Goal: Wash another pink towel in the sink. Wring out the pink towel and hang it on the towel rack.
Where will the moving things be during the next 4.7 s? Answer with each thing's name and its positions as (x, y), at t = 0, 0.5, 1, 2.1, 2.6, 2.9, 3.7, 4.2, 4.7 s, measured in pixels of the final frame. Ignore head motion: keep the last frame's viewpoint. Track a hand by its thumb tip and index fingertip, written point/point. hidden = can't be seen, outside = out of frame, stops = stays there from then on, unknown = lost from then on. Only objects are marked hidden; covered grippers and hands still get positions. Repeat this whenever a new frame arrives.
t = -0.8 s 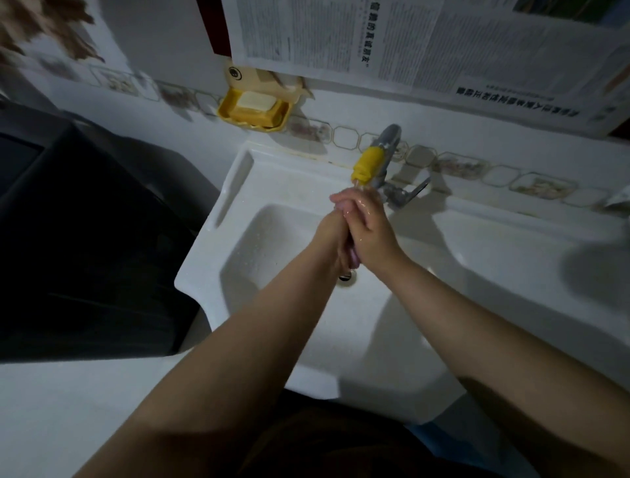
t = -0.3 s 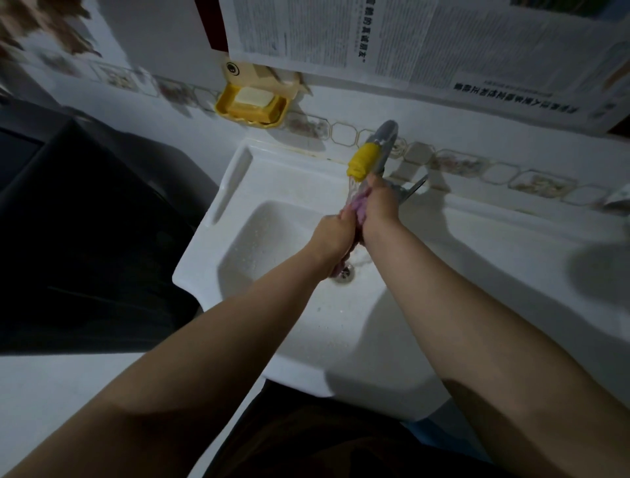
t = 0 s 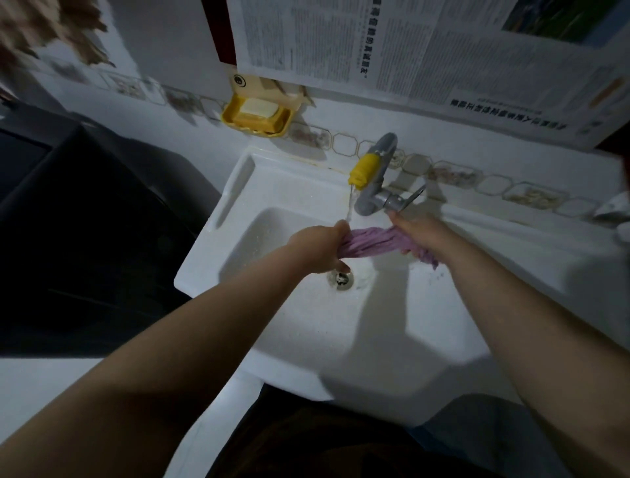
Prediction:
pink towel: (379, 241) (355, 273) (329, 262) (357, 300) (336, 288) (334, 306) (265, 237) (261, 240) (260, 224)
left hand: (352, 267)/(343, 236) (311, 283)/(300, 264) (311, 245)/(359, 268) (341, 272)/(350, 265) (365, 288)/(354, 303) (359, 301)/(366, 323) (273, 234)/(276, 217) (254, 240)/(288, 221) (264, 210)/(262, 239)
right hand: (386, 208)/(399, 238) (390, 300)/(404, 293) (331, 285)/(335, 258) (328, 308)/(351, 301) (351, 295)/(356, 247) (347, 267)/(334, 250) (245, 253)/(252, 252) (241, 245)/(243, 240) (270, 232)/(274, 188)

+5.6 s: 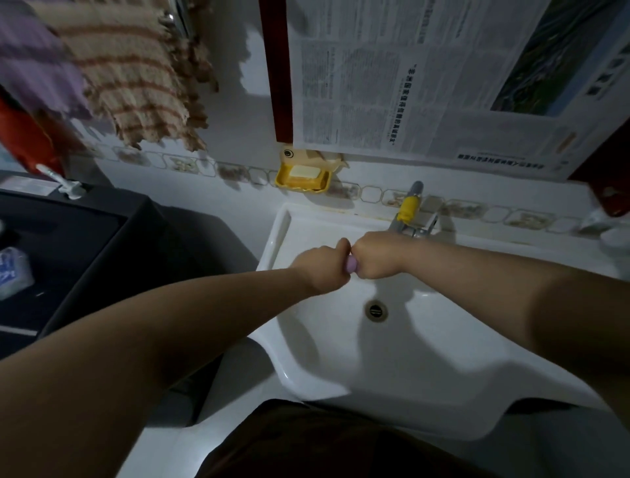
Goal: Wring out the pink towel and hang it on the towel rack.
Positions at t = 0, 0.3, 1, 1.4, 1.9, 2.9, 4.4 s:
pink towel: (351, 263) (347, 274) (321, 242) (279, 228) (170, 198) (35, 163) outside
left hand: (350, 264)/(339, 255) (348, 266)/(336, 257) (324, 256)/(313, 249) (252, 210)/(265, 222) (126, 147)/(141, 161) outside outside
right hand: (358, 266)/(371, 270) (353, 280)/(366, 284) (336, 249)/(326, 227) (313, 215)/(305, 216) (222, 221)/(213, 208) outside/(23, 35) outside

